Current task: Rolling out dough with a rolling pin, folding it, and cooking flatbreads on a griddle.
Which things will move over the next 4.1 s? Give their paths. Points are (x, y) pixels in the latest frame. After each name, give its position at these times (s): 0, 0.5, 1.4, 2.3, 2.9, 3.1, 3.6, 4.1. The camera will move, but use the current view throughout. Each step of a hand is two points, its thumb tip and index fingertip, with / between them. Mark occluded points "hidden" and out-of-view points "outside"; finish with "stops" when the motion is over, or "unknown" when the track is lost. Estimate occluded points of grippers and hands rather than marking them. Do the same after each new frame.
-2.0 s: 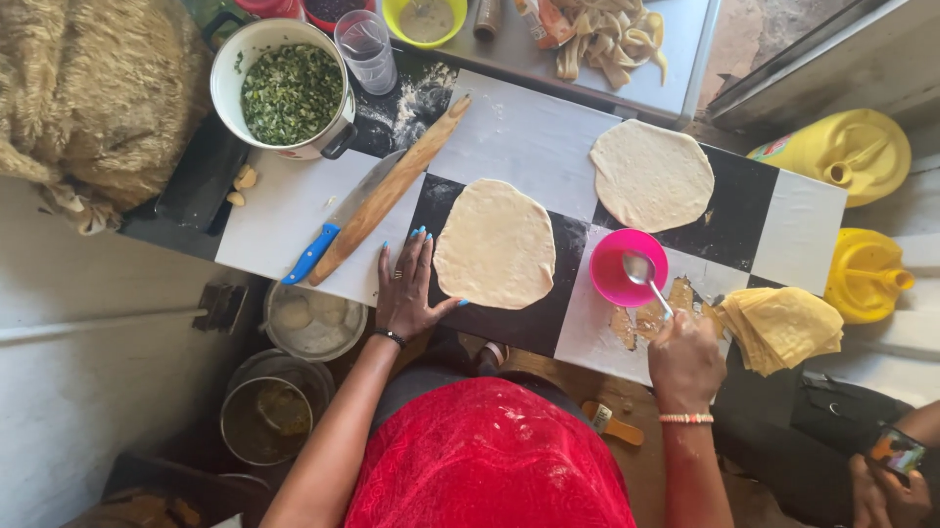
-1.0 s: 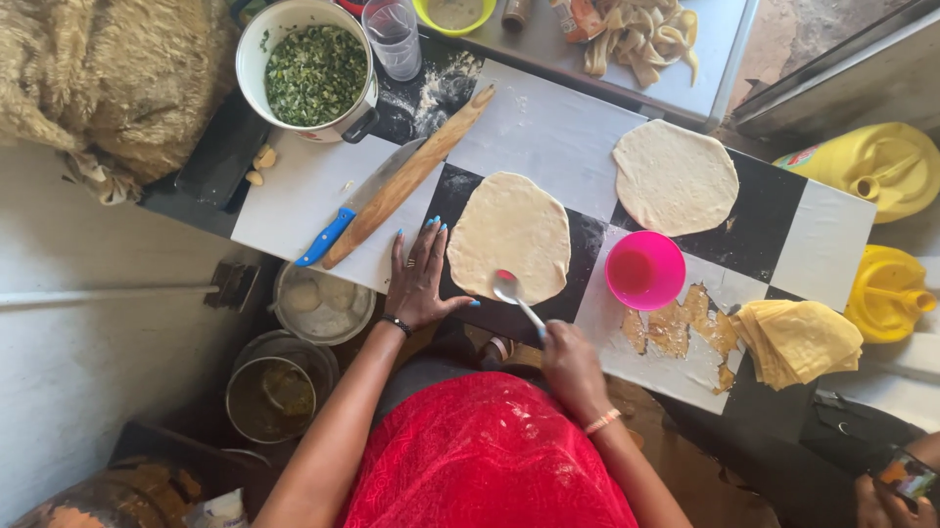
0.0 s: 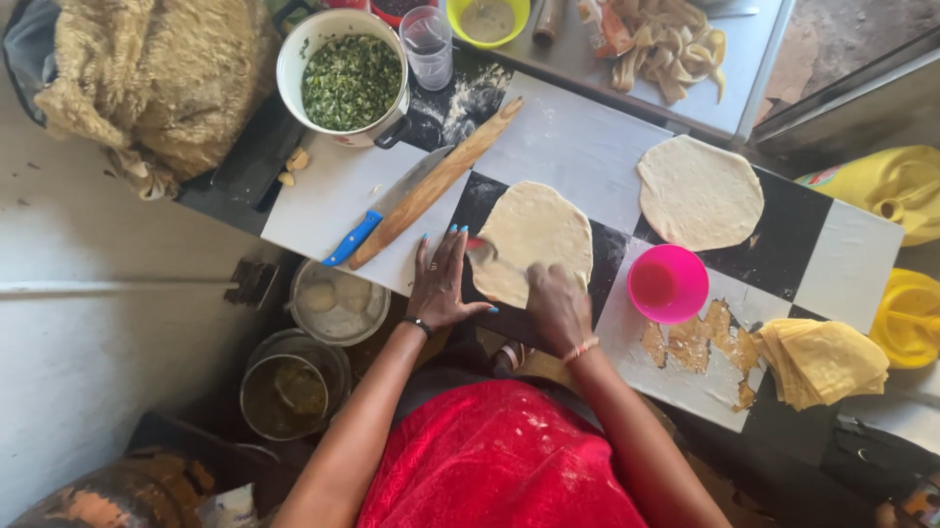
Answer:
metal spoon: (504, 263) (526, 222) (579, 279) (543, 316) (533, 293) (556, 279) (588, 300) (610, 291)
right hand: (533, 283)/(536, 283) (557, 243)/(553, 244) (589, 315)/(586, 324) (569, 348)/(568, 347) (560, 329)/(555, 327) (572, 311)/(571, 318) (606, 346)/(601, 346) (614, 350)/(614, 349)

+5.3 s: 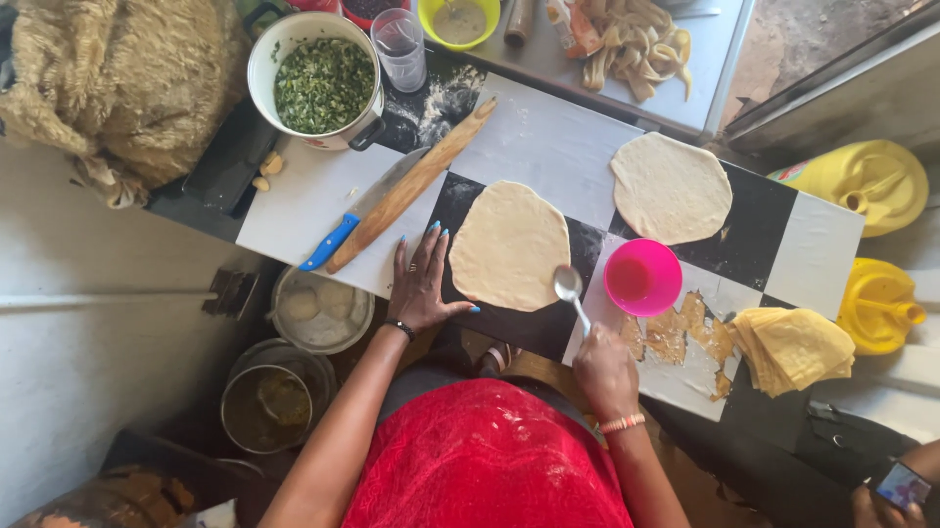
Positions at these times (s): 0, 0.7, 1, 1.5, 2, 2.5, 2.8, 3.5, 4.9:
metal spoon: (577, 305) (546, 315) (536, 322) (491, 251) (559, 307) (522, 279) (492, 231) (579, 309) (751, 263)
wooden rolling pin: (411, 186) (411, 186) (411, 186) (411, 186) (411, 186) (411, 186) (411, 186) (411, 186) (439, 196)
left hand: (476, 310)/(447, 234) (478, 307)/(447, 230) (479, 306)/(447, 228) (478, 310)/(441, 231) (477, 309)/(442, 229) (474, 311)/(445, 230) (474, 312)/(444, 231) (475, 311)/(447, 232) (447, 236)/(441, 228)
right hand: (593, 346)/(593, 345) (576, 353)/(570, 353) (567, 361)/(559, 353) (526, 278)/(520, 275) (587, 347)/(583, 351) (558, 318)/(550, 309) (522, 263)/(515, 258) (605, 343)/(598, 351) (772, 302)/(774, 301)

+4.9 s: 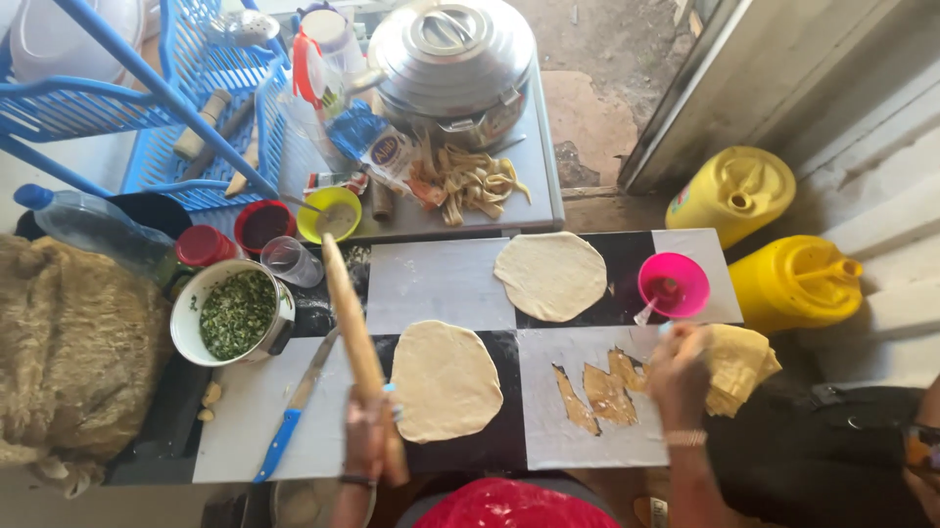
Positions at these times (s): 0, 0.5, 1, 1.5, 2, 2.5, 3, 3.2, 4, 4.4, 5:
wooden rolling pin: (364, 361) (582, 308) (568, 318) (570, 314) (576, 315) (589, 319) (572, 373) (569, 412) (515, 473) (468, 436) (467, 413)
round flat dough sheet: (551, 276) (551, 276) (551, 276) (552, 274) (576, 267) (594, 270) (566, 340) (548, 380) (473, 439) (441, 391) (461, 372)
left hand: (384, 392)/(377, 387) (496, 290)/(484, 284) (499, 278)/(489, 281) (507, 262)/(481, 273) (563, 251)/(546, 261) (596, 288)/(561, 259) (536, 289)/(540, 270) (495, 329)/(504, 318) (370, 391)/(362, 380) (440, 409)/(421, 395) (455, 484)/(473, 473)
right hand: (672, 337)/(673, 335) (570, 374)/(582, 376) (569, 377)/(576, 378) (572, 374)/(579, 374) (575, 372)/(590, 362) (581, 377)/(584, 381) (609, 486)/(586, 469) (626, 519)/(604, 503) outside outside (483, 507)/(494, 469)

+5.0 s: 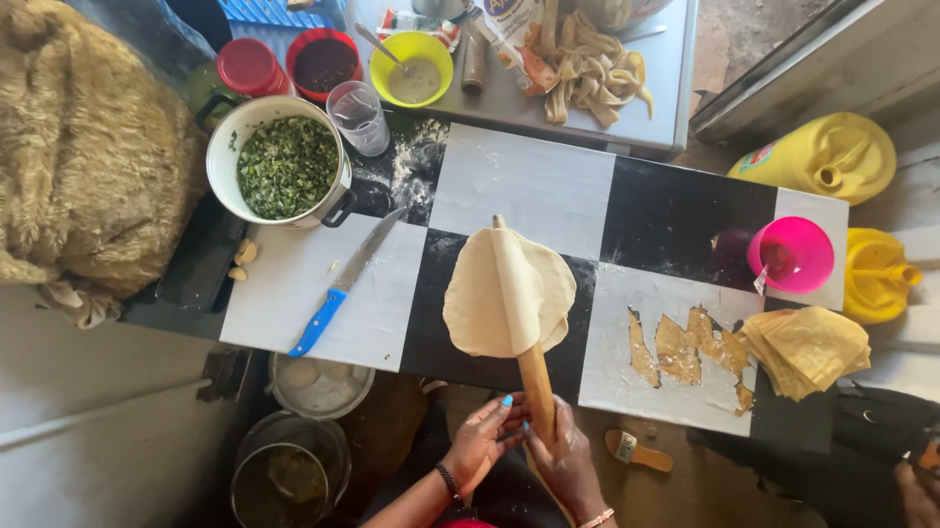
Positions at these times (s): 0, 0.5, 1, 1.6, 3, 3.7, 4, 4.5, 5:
wooden rolling pin: (526, 334) (500, 336) (429, 325) (396, 263) (394, 276) stops
round flat dough sheet: (524, 290) (516, 293) (502, 296) stops
left hand: (508, 403)/(525, 396) (498, 405)/(512, 400) (435, 406)/(418, 394) (388, 337)/(364, 313) (493, 292)/(484, 255) (484, 329)/(469, 288) (449, 362)/(445, 334) (414, 376)/(418, 354) (394, 366)/(404, 346)
right hand: (530, 430)/(546, 396) (493, 446)/(525, 402) (505, 323)/(505, 302) (481, 327)/(518, 286) (546, 341)/(534, 313) (501, 353)/(498, 320) (508, 339)/(507, 322) (492, 320)/(498, 320) (484, 350)/(480, 346)

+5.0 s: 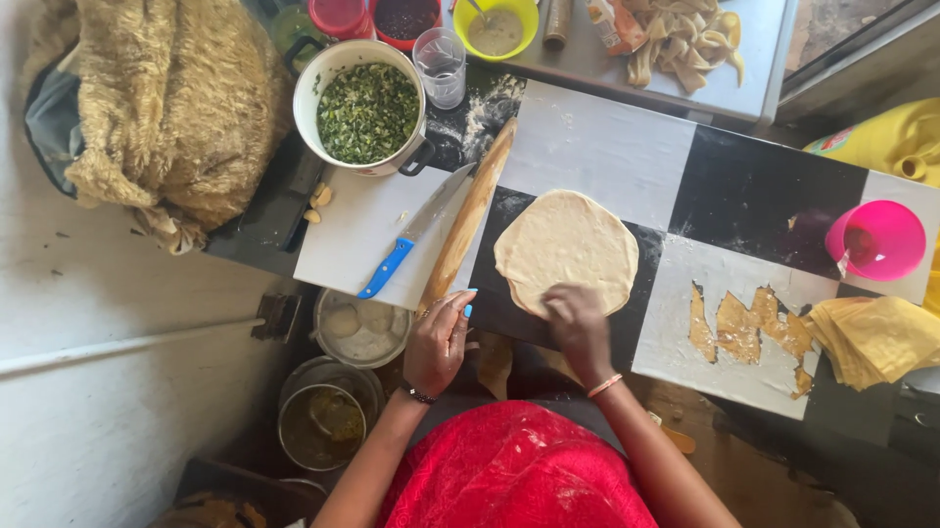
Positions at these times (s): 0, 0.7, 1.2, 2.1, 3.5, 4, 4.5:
wooden rolling pin: (468, 223) (468, 223) (468, 223) (468, 223) (468, 223) (425, 256) (365, 222)
blue, white and orange flour bag: (615, 23) (615, 23) (615, 23) (615, 23) (615, 23) outside (628, 3)
left hand: (467, 310)/(477, 293) (460, 321)/(469, 305) (450, 319)/(462, 301) (571, 257)/(560, 218) (470, 241)/(454, 209) (424, 280)/(421, 238) (367, 242)/(359, 215)
right hand: (548, 306)/(544, 302) (551, 290)/(556, 294) (487, 350)/(473, 338) (578, 309)/(573, 282) (603, 219)/(613, 189) outside (668, 107)/(664, 121)

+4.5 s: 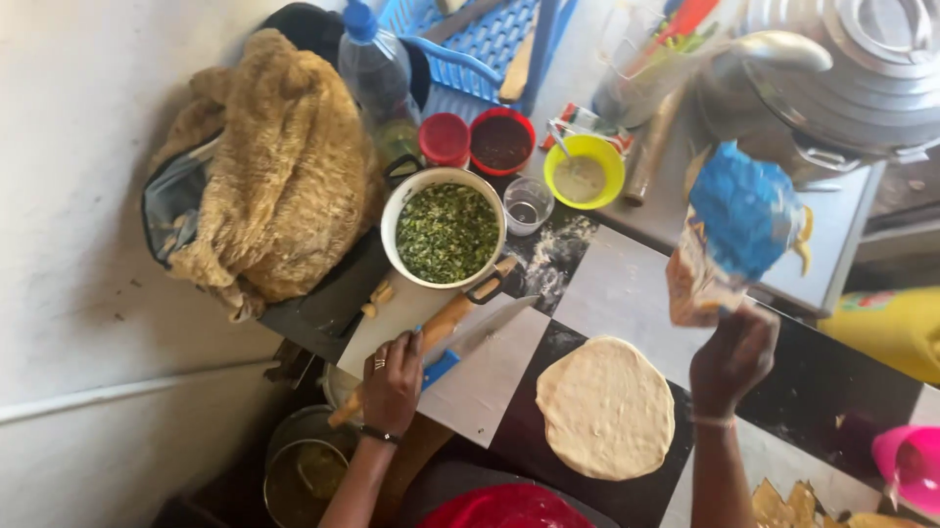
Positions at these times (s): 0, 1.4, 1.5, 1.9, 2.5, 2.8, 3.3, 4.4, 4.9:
wooden rolling pin: (423, 340) (407, 326) stops
blue, white and orange flour bag: (730, 238) (626, 327) (630, 330) (639, 326) (634, 333) (653, 344) (630, 336) (644, 338) (698, 372)
left hand: (418, 356)/(418, 331) (590, 308)/(589, 341) (602, 300)/(593, 331) (577, 335)/(586, 328) (532, 348)/(535, 333) (673, 207)/(659, 177) (550, 358)/(560, 353) (601, 326)/(608, 321) (669, 350)/(664, 334)
right hand: (742, 312)/(735, 320) (655, 359)/(696, 364) (671, 358)/(703, 367) (674, 361)/(700, 370) (673, 369)/(693, 373) (686, 381)/(707, 405) (675, 380)/(699, 388) (684, 390)/(703, 393) (726, 424)/(720, 402)

